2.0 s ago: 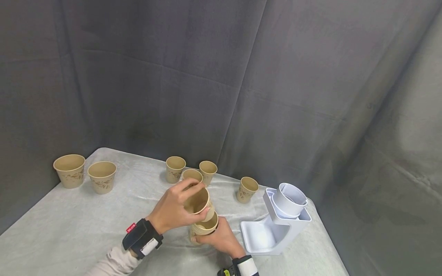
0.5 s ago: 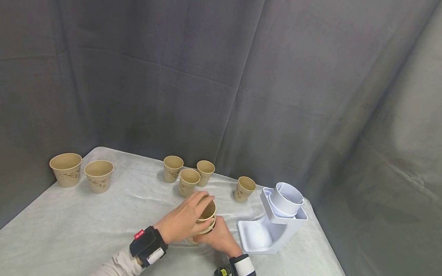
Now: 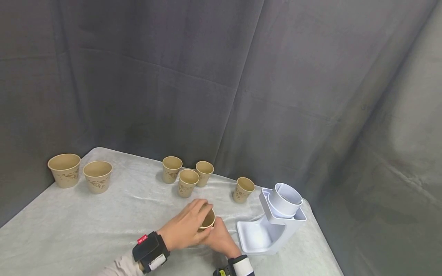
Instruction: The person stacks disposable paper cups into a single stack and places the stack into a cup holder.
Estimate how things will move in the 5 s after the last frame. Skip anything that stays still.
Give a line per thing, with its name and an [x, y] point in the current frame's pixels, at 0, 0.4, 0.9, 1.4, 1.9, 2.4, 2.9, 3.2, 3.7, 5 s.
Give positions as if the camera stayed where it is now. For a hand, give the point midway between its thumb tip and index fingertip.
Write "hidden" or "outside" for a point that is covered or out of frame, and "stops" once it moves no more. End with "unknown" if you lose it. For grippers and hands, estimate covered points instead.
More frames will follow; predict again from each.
brown paper cup: [98, 176] [98, 176] [98, 176] [98, 176] [98, 176] [98, 176] [98, 176] [98, 176] [102, 176] [115, 176]
left hand: [214, 212] [213, 212] [213, 212] [213, 213] [196, 189] [148, 167] [126, 166] [122, 168] [119, 168] [127, 162]

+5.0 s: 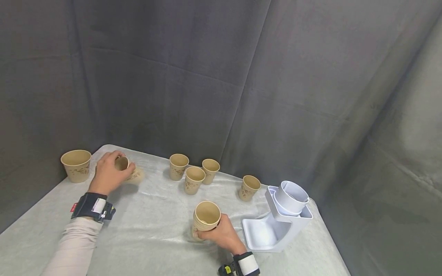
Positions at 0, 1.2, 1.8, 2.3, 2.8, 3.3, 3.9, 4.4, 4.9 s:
brown paper cup: [128, 169] [160, 165] [183, 182] [200, 200] [206, 208] [209, 212] [212, 216] stops
left hand: [136, 159] [166, 157] [190, 172] [208, 189] [217, 200] [222, 204] [221, 210] stops

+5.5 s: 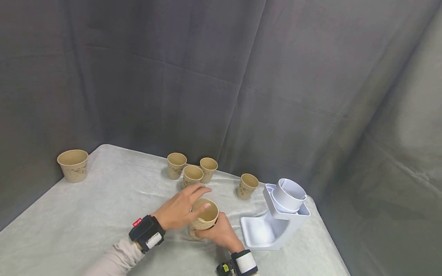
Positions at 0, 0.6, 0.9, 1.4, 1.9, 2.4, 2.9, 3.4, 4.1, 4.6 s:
brown paper cup: [73, 166] [73, 166] [73, 166] [73, 166] [78, 161] [81, 158] [81, 160] [82, 164] [88, 166] [110, 159]
left hand: [212, 195] [174, 166] [148, 157] [117, 150] [103, 150] [96, 155] [96, 155] [96, 157] [100, 154] [120, 146]

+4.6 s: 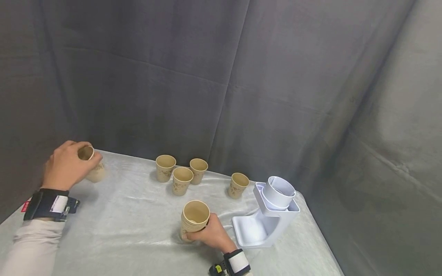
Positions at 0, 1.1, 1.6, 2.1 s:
brown paper cup: [90, 163] [149, 164] [167, 175] [178, 185]
left hand: [104, 150] [156, 152] [172, 161] [185, 171]

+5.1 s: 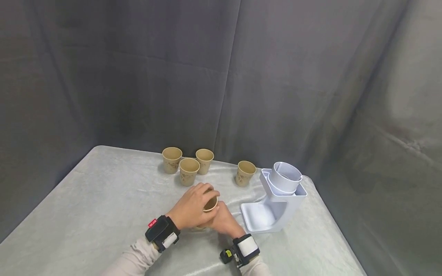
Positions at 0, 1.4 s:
left hand: [220, 198] [199, 164]

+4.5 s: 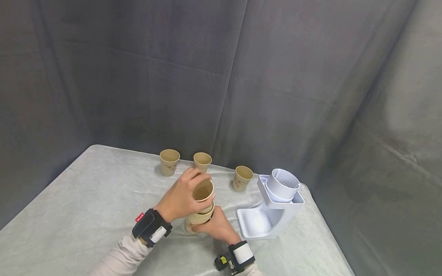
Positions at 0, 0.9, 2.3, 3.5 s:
brown paper cup: [202, 195] [203, 200] [205, 206] [201, 203]
left hand: [214, 186] [214, 191] [214, 199] [189, 160]

